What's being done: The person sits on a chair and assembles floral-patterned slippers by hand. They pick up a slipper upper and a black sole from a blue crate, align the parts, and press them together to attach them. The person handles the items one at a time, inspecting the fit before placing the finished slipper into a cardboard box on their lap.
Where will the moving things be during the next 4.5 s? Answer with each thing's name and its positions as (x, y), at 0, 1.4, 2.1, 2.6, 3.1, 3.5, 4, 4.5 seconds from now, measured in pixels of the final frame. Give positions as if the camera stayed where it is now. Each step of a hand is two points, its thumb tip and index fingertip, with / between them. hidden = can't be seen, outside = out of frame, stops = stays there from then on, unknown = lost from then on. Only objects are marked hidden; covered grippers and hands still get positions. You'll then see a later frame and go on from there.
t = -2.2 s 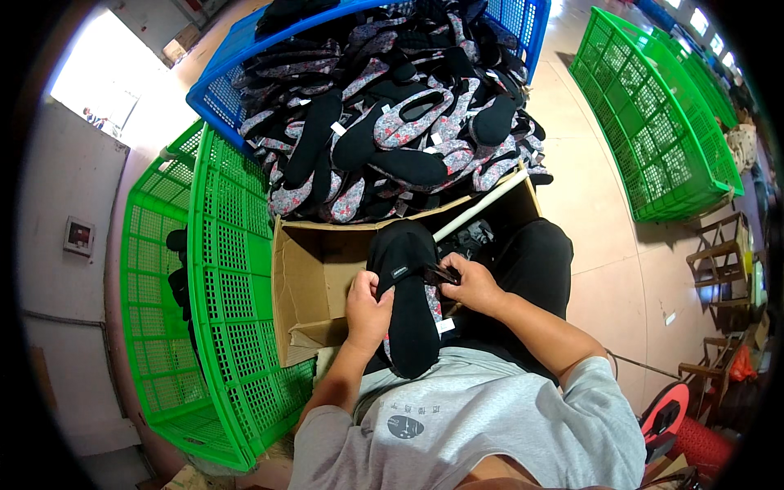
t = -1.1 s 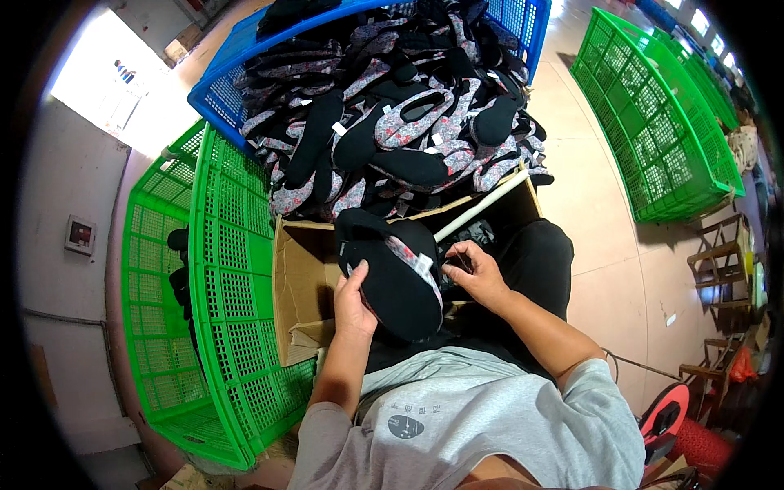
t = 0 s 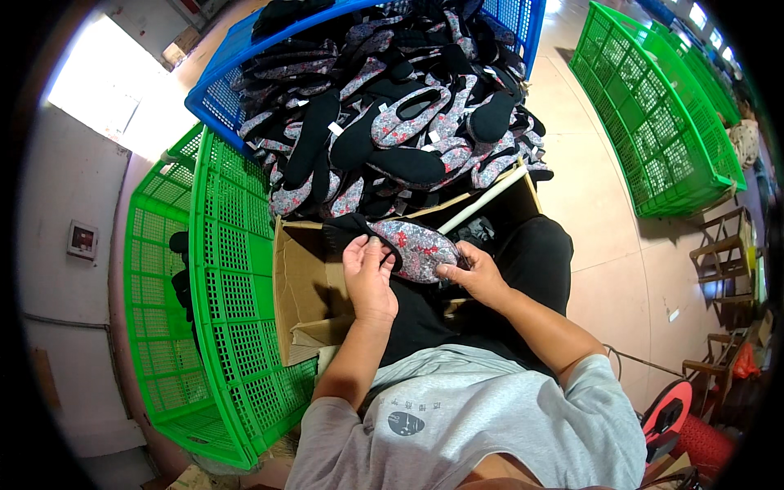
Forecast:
small black thread snips: (462, 257) (458, 260) (450, 255) (452, 252) (454, 247) (450, 258) (451, 260) (476, 233)
left hand: (372, 241)/(365, 236) (396, 252)/(384, 245) (406, 257)/(395, 251) (410, 256)/(399, 258) (404, 251)/(394, 253) (406, 252)/(396, 253) (410, 254)/(398, 258) (412, 255)/(398, 263)
right hand: (440, 270)/(444, 262) (440, 274)/(441, 254) (452, 264)/(444, 248) (454, 260)/(447, 242) (461, 254)/(453, 242) (451, 268)/(445, 253) (449, 271)/(444, 252) (479, 230)/(468, 223)

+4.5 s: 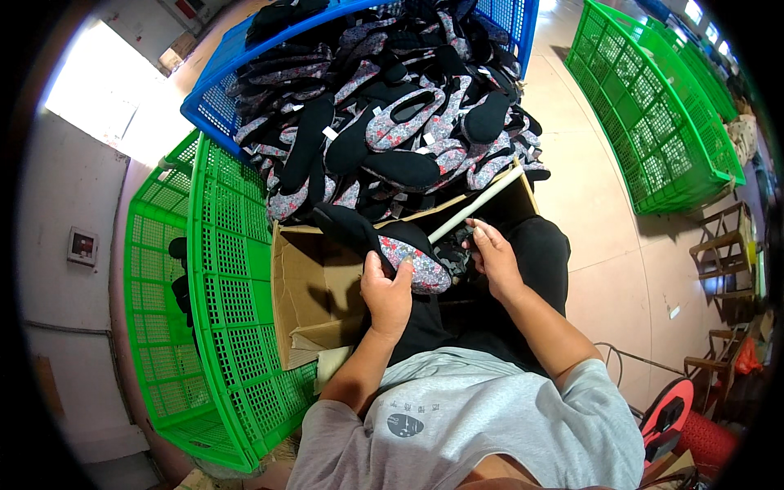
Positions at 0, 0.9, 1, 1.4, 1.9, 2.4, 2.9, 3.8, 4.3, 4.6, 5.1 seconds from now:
black slipper with floral lining: (386, 251) (388, 249) (388, 249) (382, 253) (477, 242) (436, 286) (421, 281) (408, 263) (399, 256) stops
small black thread snips: (472, 235) (471, 242) (479, 238) (481, 247) (530, 248) (453, 304) (423, 301) (423, 230) (419, 219) (419, 226) (418, 230)
left hand: (407, 259)/(393, 266) (418, 265)/(401, 270) (417, 265)/(399, 271) (404, 259)/(391, 267) (454, 229)/(457, 219) (414, 281)/(421, 283) (394, 288)/(387, 287) (391, 277)/(378, 266) (390, 276)/(387, 273) (390, 275)/(389, 274) (405, 268)/(393, 276)
right hand: (474, 232)/(464, 225) (453, 245)/(455, 248) (461, 239)/(462, 243) (461, 254)/(460, 246) (503, 256)/(506, 230) (441, 318)/(439, 292) (415, 313)/(413, 297) (402, 249)/(405, 250) (397, 233)/(405, 239) (398, 236)/(409, 235) (400, 234)/(409, 233)

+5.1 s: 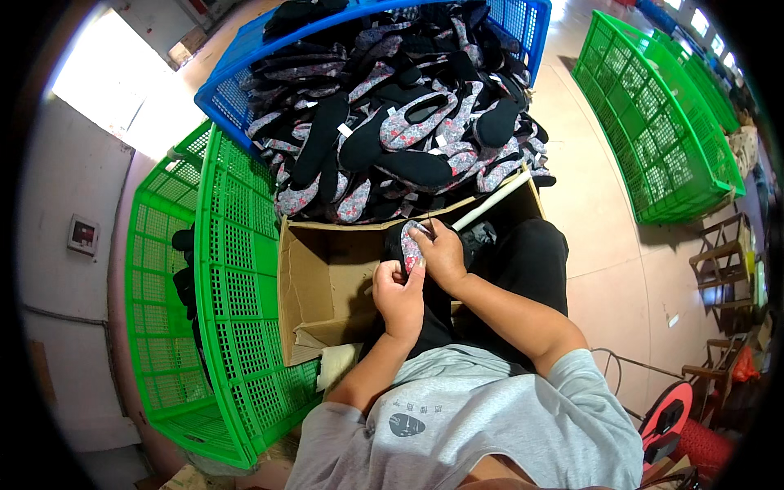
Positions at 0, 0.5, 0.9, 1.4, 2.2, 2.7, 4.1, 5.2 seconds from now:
black slipper with floral lining: (409, 251) (404, 250) (424, 255) (429, 257) (422, 249) (418, 256) (423, 262) (388, 251)
small black thread snips: (430, 228) (444, 233) (455, 237) (449, 240) (441, 239) (439, 242) (480, 238) (471, 233)
left hand: (417, 264)/(405, 271) (383, 261)/(379, 260) (397, 257)/(401, 246) (424, 270)/(423, 248) (407, 219)/(403, 218) (402, 224)/(398, 227) (375, 226)/(378, 211) (363, 245)/(335, 196)
right hand: (412, 230)/(421, 231) (430, 247)/(430, 237) (443, 251)/(452, 238) (441, 253)/(448, 245) (437, 253)/(441, 248) (436, 259)/(439, 251) (458, 255)/(472, 251) (455, 247)/(452, 241)

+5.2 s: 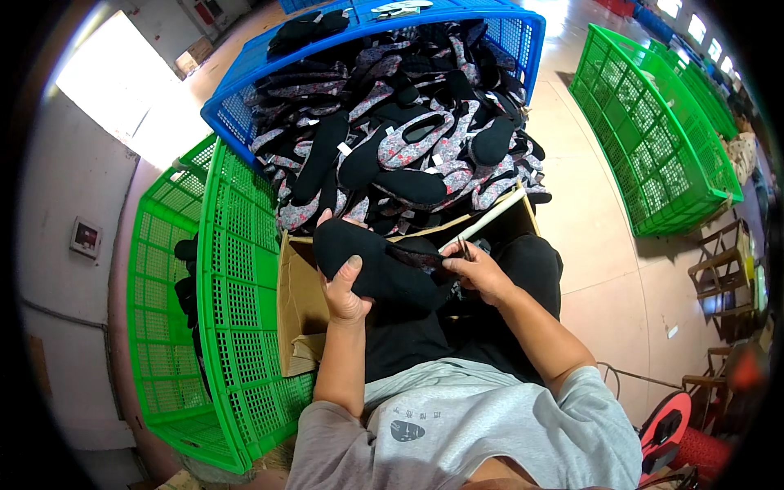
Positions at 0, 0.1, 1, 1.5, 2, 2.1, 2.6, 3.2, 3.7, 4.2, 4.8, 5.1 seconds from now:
black slipper with floral lining: (382, 266) (382, 265) (398, 252) (405, 249) (402, 265) (400, 268) (397, 269) (405, 258) (419, 232) (425, 226) (429, 224) (402, 242)
left hand: (358, 259)/(333, 213) (360, 269)/(325, 215) (339, 244)/(328, 230) (345, 245)/(325, 232) (449, 273)/(442, 264) (454, 275)/(450, 269) (450, 270)/(442, 279) (455, 299)/(445, 298) (459, 283)/(442, 267) (459, 282)/(446, 276) (413, 255)/(406, 243) (358, 236)/(327, 215)
right hand: (448, 263)/(446, 257) (453, 248)/(450, 252) (474, 230)/(462, 243) (480, 227)/(471, 234) (460, 245)/(454, 245) (456, 250)/(450, 247) (459, 242)/(446, 246) (447, 258)/(434, 263) (457, 241)/(443, 249) (466, 234)/(450, 248) (465, 239)/(452, 236) (441, 285)/(442, 243)

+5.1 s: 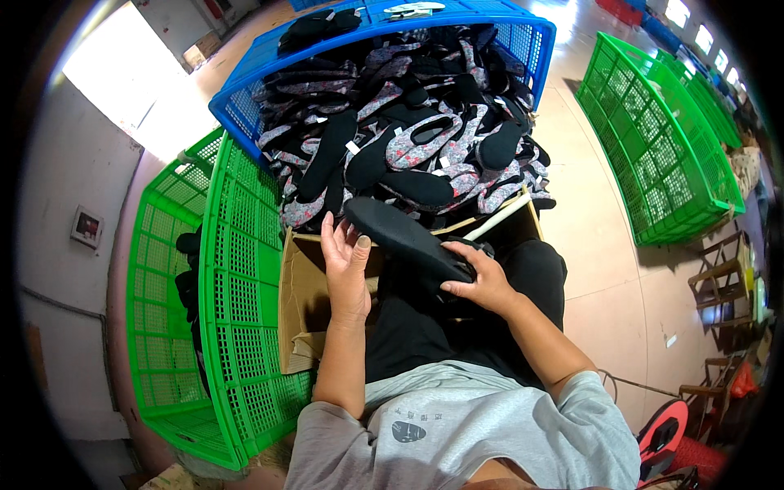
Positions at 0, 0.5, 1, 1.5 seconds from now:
black slipper with floral lining: (408, 243) (400, 255) (407, 265) (412, 282)
left hand: (366, 236)/(334, 213) (364, 244)/(335, 214) (336, 237)/(333, 217) (349, 262)/(355, 253)
right hand: (446, 287)/(448, 245) (448, 300)/(445, 255) (454, 292)/(441, 263) (465, 269)/(451, 278)

